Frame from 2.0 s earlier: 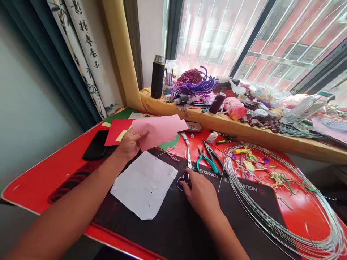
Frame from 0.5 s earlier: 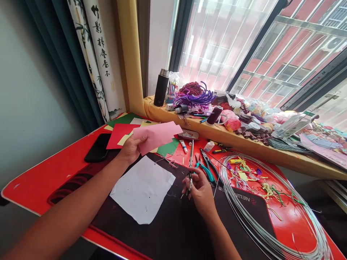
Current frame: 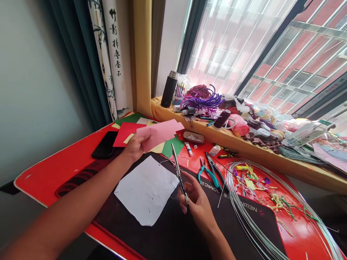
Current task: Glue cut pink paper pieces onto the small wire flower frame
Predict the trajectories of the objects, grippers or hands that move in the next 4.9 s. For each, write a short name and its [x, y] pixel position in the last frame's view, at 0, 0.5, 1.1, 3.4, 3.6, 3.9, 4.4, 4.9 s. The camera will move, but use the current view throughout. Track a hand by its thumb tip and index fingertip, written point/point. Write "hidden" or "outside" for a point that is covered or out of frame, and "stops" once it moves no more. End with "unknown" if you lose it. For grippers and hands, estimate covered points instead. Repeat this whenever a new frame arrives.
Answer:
large pink paper sheet: [159, 134] [160, 136] [164, 140] hidden hidden hidden [166, 141] [165, 141]
left hand: [152, 133]/[151, 129] [153, 135]/[152, 131] [156, 138]/[156, 133] unknown

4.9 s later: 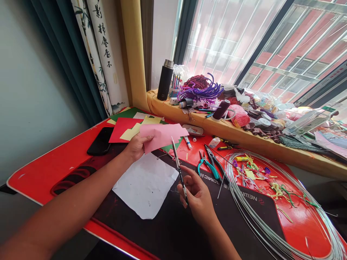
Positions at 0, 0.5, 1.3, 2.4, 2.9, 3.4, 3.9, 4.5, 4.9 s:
large pink paper sheet: [163, 135] [156, 134] [148, 133] [150, 120] [158, 129] [165, 134] stops
metal scissors: [179, 169] [178, 171] [177, 171] [170, 178] [159, 189] [160, 188] stops
right hand: [176, 183]/[178, 167] [176, 185]/[176, 168] [177, 185]/[177, 168] [172, 193]/[169, 172] [162, 209]/[158, 185] [161, 206]/[158, 184] stops

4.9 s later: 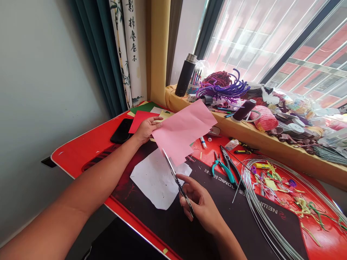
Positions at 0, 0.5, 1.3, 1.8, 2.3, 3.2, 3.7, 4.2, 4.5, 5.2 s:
large pink paper sheet: [183, 130] [183, 129] [183, 130] [183, 130] [183, 131] [179, 124] [160, 122] stops
metal scissors: [177, 181] [177, 181] [177, 181] [177, 181] [177, 180] [178, 181] [193, 170] [210, 164] [208, 167] [206, 165]
left hand: [164, 124]/[162, 119] [164, 124]/[162, 119] [164, 124]/[162, 119] [165, 124]/[162, 119] [165, 125]/[162, 119] [160, 122]/[157, 118] [158, 127]/[157, 122] [151, 170]/[156, 163] [151, 171]/[151, 168] [185, 164]/[185, 166]

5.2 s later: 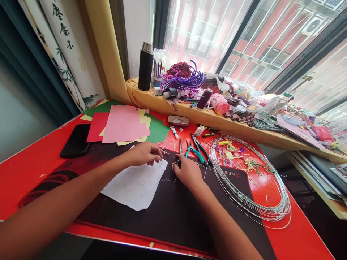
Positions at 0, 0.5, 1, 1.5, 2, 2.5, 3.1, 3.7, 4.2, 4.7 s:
thin red paintbrush: hidden hidden hidden hidden hidden hidden [192, 150] [184, 152] [184, 155] [187, 155]
left hand: [160, 159]/[160, 161] [159, 161]/[160, 163] [156, 165]/[154, 166] [157, 165]/[153, 167] [157, 165]/[152, 167] [157, 165]/[152, 167] [155, 165]/[153, 167] [150, 166]/[149, 168] stops
right hand: [176, 164]/[177, 155] [176, 167]/[176, 157] [175, 169]/[175, 162] [183, 161]/[180, 158] [209, 149]/[208, 148] [206, 142]/[206, 144] [185, 150]/[190, 159] [172, 154]/[174, 158] [173, 156]/[174, 160] [175, 154]/[177, 160]

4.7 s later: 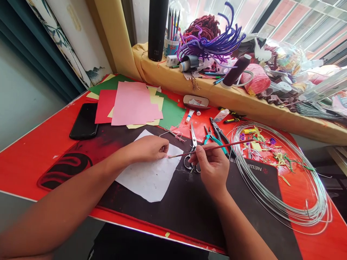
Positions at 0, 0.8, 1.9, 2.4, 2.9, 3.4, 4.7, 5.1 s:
thin red paintbrush: [213, 147] [213, 153] [212, 152] [215, 153] [214, 151] [208, 152] [209, 158] [209, 160]
left hand: [163, 154]/[163, 155] [163, 154]/[163, 155] [163, 154]/[163, 155] [162, 154]/[163, 155] [162, 154]/[163, 155] [162, 154]/[163, 156] [170, 158]/[166, 153] [170, 161]/[166, 153]
right hand: [197, 145]/[199, 152] [199, 148]/[200, 156] [198, 149]/[199, 156] [200, 149]/[201, 157] [199, 148]/[200, 155] [195, 149]/[196, 156] [192, 156]/[193, 164] [190, 159]/[191, 166]

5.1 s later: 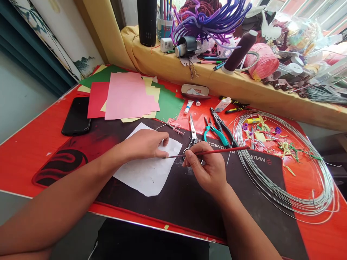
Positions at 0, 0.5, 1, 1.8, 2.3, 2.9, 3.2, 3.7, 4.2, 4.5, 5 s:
thin red paintbrush: [208, 152] [208, 151] [209, 149] [210, 151] [209, 152] [218, 147] [210, 147] [201, 144] [201, 143] [198, 145] [198, 145]
left hand: [168, 154]/[164, 146] [166, 149]/[163, 146] [166, 153]/[163, 144] [165, 148]/[164, 152] [162, 149]/[160, 153] [155, 139]/[155, 144] [155, 140]/[155, 144] stops
right hand: [187, 152]/[188, 159] [188, 149]/[189, 156] [191, 146]/[191, 153] [191, 150]/[190, 155] [190, 150]/[189, 155] [199, 144]/[198, 149] [192, 144]/[191, 150] [186, 142]/[185, 146] [187, 141]/[187, 147] [184, 142]/[184, 148] [184, 143]/[184, 149]

